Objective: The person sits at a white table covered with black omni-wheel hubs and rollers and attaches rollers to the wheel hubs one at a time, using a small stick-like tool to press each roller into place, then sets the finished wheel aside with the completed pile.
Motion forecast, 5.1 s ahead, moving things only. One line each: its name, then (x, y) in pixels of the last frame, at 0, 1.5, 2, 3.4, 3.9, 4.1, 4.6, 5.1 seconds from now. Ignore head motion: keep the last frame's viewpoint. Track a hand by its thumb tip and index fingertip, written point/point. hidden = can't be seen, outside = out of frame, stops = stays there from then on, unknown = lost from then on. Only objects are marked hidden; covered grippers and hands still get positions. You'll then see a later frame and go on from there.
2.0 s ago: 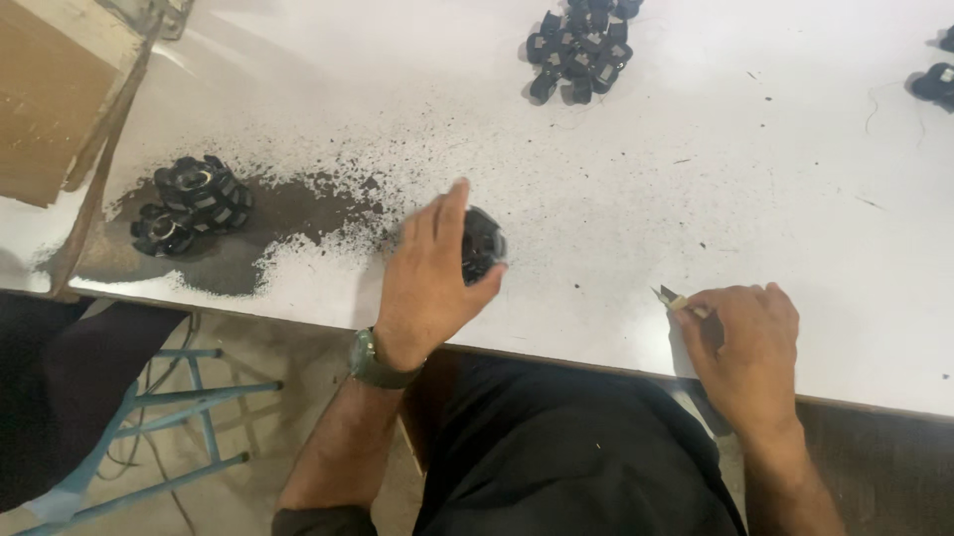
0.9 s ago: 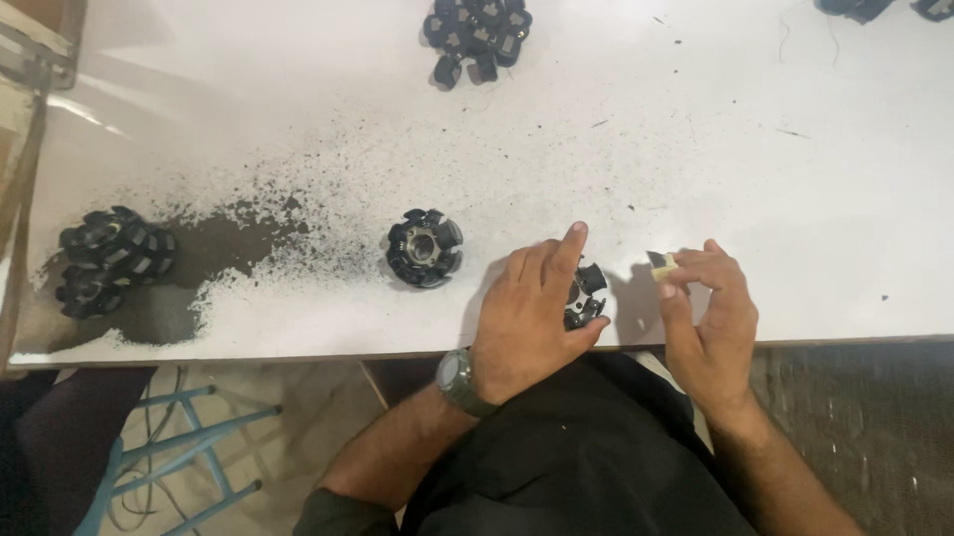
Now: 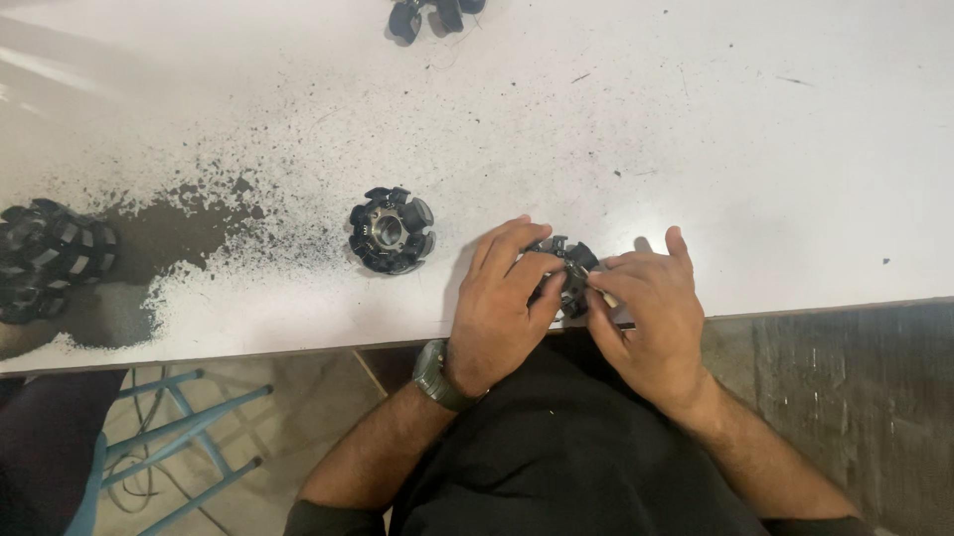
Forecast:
small blade tool with taped handle: (604, 292) (620, 268) (603, 275) (595, 297) (691, 217) (621, 251) (630, 261) (568, 285)
black wheel hub with metal center: (560, 277) (557, 280) (554, 281) (556, 284) (654, 209) (659, 203) (694, 173) (694, 173)
black wheel hub with metal center: (391, 229) (391, 229) (391, 229) (391, 229) (391, 229) (392, 222) (528, 281) (528, 278)
left hand: (558, 278)/(555, 263) (535, 261)/(524, 241) (540, 276)/(544, 259) (548, 289)/(546, 271) (419, 273)/(356, 174) (434, 260)/(403, 137) (565, 302)/(560, 258) (528, 279)/(522, 264)
right hand: (593, 293)/(595, 277) (610, 275)/(616, 262) (592, 274)/(596, 264) (582, 291)/(584, 278) (683, 227)/(710, 213) (625, 251)/(629, 234) (630, 271)/(647, 254) (561, 286)/(563, 271)

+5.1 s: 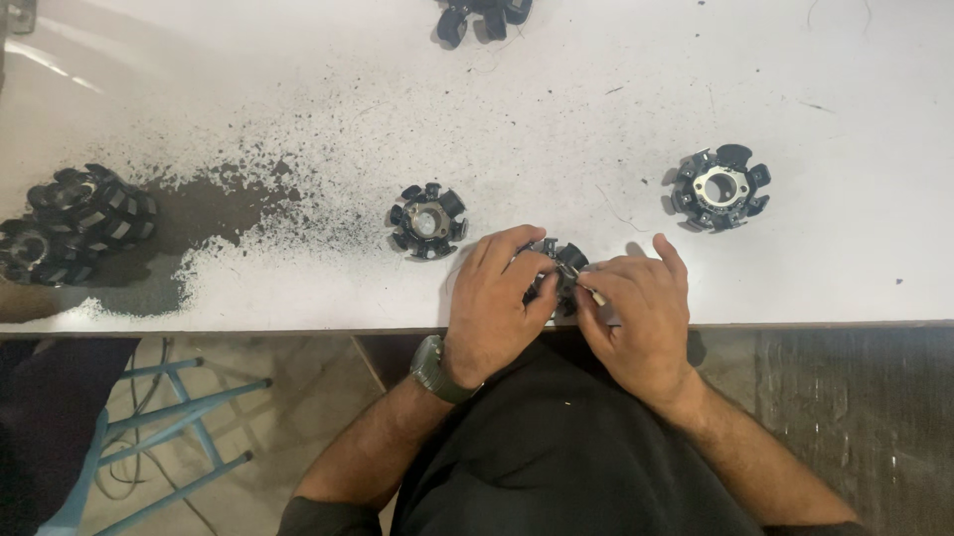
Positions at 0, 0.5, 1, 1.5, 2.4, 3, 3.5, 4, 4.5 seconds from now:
small blade tool with taped handle: (589, 289) (588, 288) (584, 285) (616, 271) (600, 272) (592, 293) (591, 294) (575, 279) (737, 212)
black wheel hub with metal center: (552, 278) (550, 280) (550, 277) (548, 280) (550, 279) (561, 288) (557, 288) (556, 286) (707, 218)
black wheel hub with metal center: (426, 220) (426, 220) (426, 220) (426, 220) (426, 220) (426, 220) (426, 220) (426, 220) (459, 225)
left hand: (550, 280)/(546, 266) (557, 279)/(549, 269) (549, 277)/(540, 273) (533, 269)/(510, 236) (536, 276)/(540, 262) (544, 278)/(544, 258) (539, 288)/(539, 272) (544, 291)/(542, 277) (496, 251)/(450, 152)
right hand: (581, 290)/(586, 274) (580, 288)/(580, 272) (579, 288)/(581, 274) (606, 275)/(616, 264) (587, 271)/(594, 260) (579, 292)/(583, 279) (579, 292)/(581, 279) (577, 292)/(574, 282) (731, 222)/(739, 221)

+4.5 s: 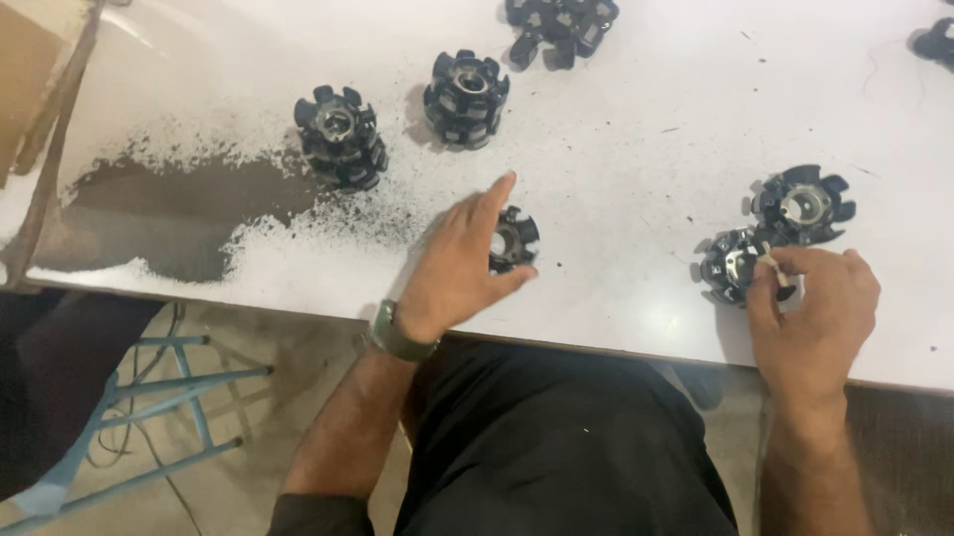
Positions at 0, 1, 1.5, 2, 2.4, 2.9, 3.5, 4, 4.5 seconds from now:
small blade tool with taped handle: (774, 265) (600, 312) (601, 308) (597, 305) (614, 293) (607, 293) (601, 311) (600, 320) (644, 299)
black wheel hub with metal center: (744, 266) (764, 265) stops
black wheel hub with metal center: (504, 240) (562, 295) (566, 294) (567, 291) (563, 293) (562, 296) (569, 306) (572, 306) (622, 295)
left hand: (535, 270)/(506, 169) (560, 299)/(558, 285) (566, 296)/(558, 290) (564, 295)/(556, 287) (554, 296)/(543, 271) (555, 288)/(553, 278) (560, 289)/(557, 275) (556, 305)/(554, 290) (555, 299)/(552, 287)
right hand: (766, 273)/(775, 274) (593, 311)/(592, 297) (596, 310)/(599, 295) (594, 306)/(591, 296) (605, 292)/(614, 281) (594, 292)/(602, 280) (589, 306)/(595, 294) (589, 312)/(594, 305) (635, 297)/(640, 285)

